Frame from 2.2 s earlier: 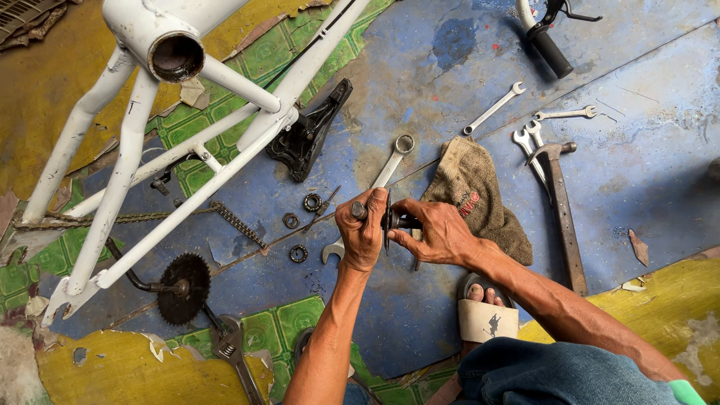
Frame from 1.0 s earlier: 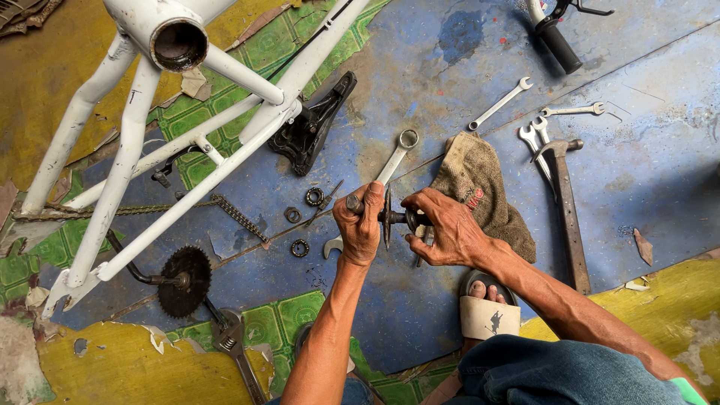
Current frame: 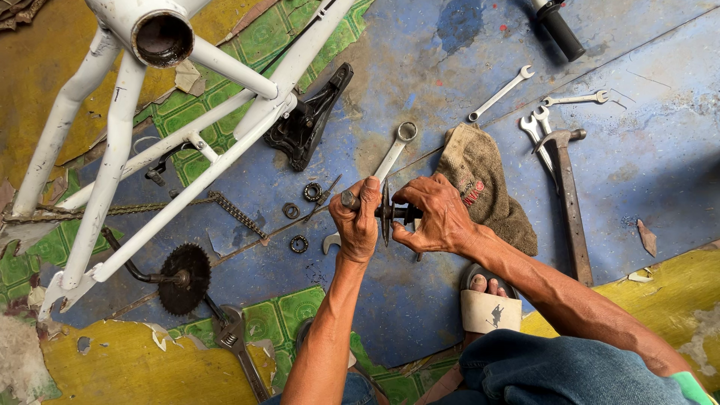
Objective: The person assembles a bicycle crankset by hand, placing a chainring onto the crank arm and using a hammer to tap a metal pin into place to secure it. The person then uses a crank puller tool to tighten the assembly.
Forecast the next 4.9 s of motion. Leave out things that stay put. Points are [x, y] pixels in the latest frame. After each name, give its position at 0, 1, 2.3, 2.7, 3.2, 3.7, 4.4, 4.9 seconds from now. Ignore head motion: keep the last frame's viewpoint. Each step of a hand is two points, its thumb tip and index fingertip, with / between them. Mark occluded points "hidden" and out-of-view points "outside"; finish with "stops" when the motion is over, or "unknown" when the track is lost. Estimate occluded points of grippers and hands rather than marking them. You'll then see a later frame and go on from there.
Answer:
dark one-piece crank arm: [379, 210] [383, 230] [381, 225] [377, 237] stops
small toothed chainring: [386, 213] [386, 229] [384, 217] [400, 211] [400, 210] stops
dark threaded bearing cone ring: [397, 213] [400, 234] [408, 227] stops
left hand: [370, 179]/[377, 206] [359, 216]/[373, 232] [362, 199]/[376, 219] [387, 200]/[390, 223] stops
right hand: [402, 228]/[397, 203] [395, 247]/[402, 223] [403, 245]/[412, 213] [402, 243]/[406, 209] [404, 241]/[406, 211] [400, 240]/[407, 210] [400, 239]/[408, 215] [407, 227]/[406, 232]

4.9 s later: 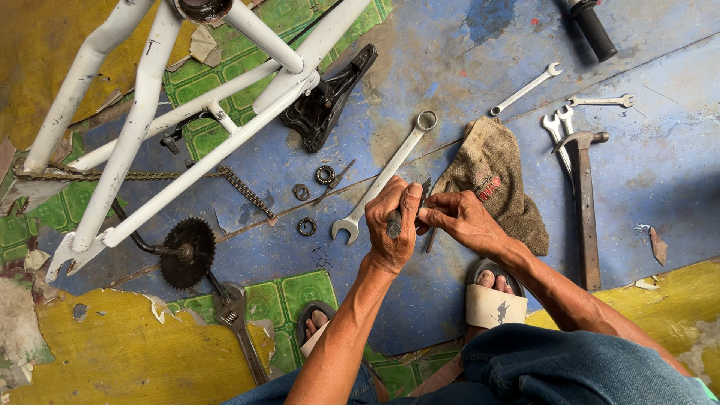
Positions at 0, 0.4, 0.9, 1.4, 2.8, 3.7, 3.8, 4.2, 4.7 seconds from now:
right hand: [423, 215]/[421, 220] [422, 212]/[426, 199] [420, 226]/[429, 197] [421, 224]/[426, 200] [418, 226]/[426, 196] [419, 216]/[420, 211] [421, 212]/[419, 216] [424, 205]/[420, 211] [418, 225]/[424, 198]

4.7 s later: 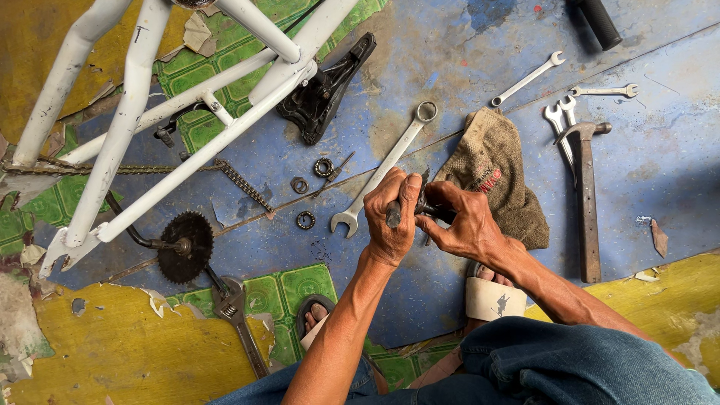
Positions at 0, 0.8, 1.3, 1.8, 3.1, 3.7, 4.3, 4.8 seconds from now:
left hand: [412, 175]/[410, 200] [411, 175]/[409, 198] [410, 175]/[408, 196] [408, 171]/[406, 197] [407, 171]/[408, 185] [405, 166]/[405, 189] [408, 169]/[409, 185] [409, 167]/[407, 190]
right hand: [419, 219]/[425, 192] [422, 197]/[422, 206] [416, 206]/[421, 216] [417, 209]/[421, 206] [418, 194]/[417, 205] [418, 196]/[423, 188] [414, 212]/[427, 191] [416, 219]/[425, 189]

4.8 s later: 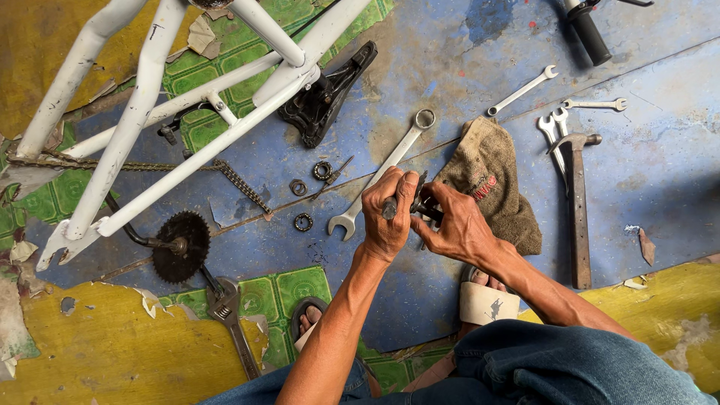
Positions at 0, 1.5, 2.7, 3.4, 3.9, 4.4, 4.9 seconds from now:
dark one-piece crank arm: [390, 207] [391, 199] [442, 173] [431, 184] [422, 187] [424, 190] [422, 193]
dark threaded bearing cone ring: [422, 205] [419, 199] hidden [477, 186] [433, 191] stops
left hand: [410, 171]/[407, 194] [411, 165]/[405, 190] [378, 145]/[380, 158] [381, 133]/[381, 171] [419, 154]/[418, 185] [430, 160]/[423, 187] [422, 158]/[418, 187]
right hand: [414, 222]/[423, 194] [420, 210]/[421, 193] [468, 146]/[464, 144] [466, 194]/[461, 181] [430, 205]/[446, 200] [437, 207]/[454, 200] [428, 215]/[437, 184]

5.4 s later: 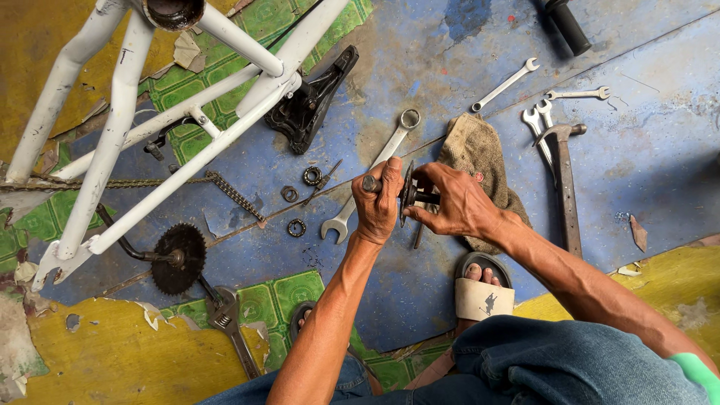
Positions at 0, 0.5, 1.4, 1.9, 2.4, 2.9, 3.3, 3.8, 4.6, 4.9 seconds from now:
left hand: [394, 159]/[395, 189] [409, 170]/[395, 181] [407, 171]/[397, 181] [413, 169]/[402, 182] [406, 169]/[400, 179] [406, 169]/[400, 179] [402, 173]/[397, 183] [398, 173]/[393, 183] stops

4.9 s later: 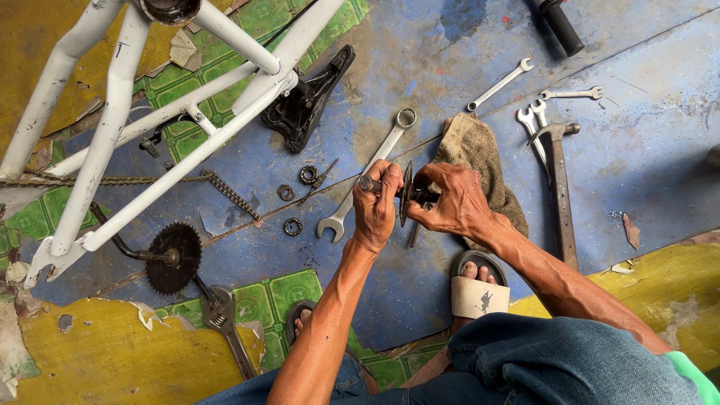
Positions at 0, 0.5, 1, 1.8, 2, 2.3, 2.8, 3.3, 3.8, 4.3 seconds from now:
dark one-piece crank arm: [398, 191] [389, 192] [402, 193] [407, 197] [401, 199] [396, 196] [391, 190] [374, 174] [375, 133] [386, 142]
small toothed chainring: [406, 192] [395, 192] [395, 192] [393, 197] [392, 199] [384, 198] [370, 191] [352, 183] [374, 166] [385, 175]
dark threaded bearing cone ring: [419, 195] [416, 194] [431, 193] [432, 199] [430, 200] [430, 196] [450, 187] [467, 191] [466, 184] hidden
left hand: [393, 166]/[397, 186] [371, 163]/[382, 181] [371, 155]/[378, 187] [396, 162]/[392, 194] [387, 160]/[387, 193] [364, 153]/[371, 189] [341, 150]/[347, 189] [279, 147]/[292, 188] [300, 162]/[311, 183] [319, 177]/[329, 193]
right hand: [414, 203]/[419, 188] [415, 209]/[414, 182] [421, 207]/[421, 178] [428, 217]/[420, 178] [425, 220]/[424, 182] [423, 218]/[421, 180] [436, 204]/[440, 176] [457, 201]/[470, 174] [425, 186]/[436, 119] [399, 193]/[412, 166]

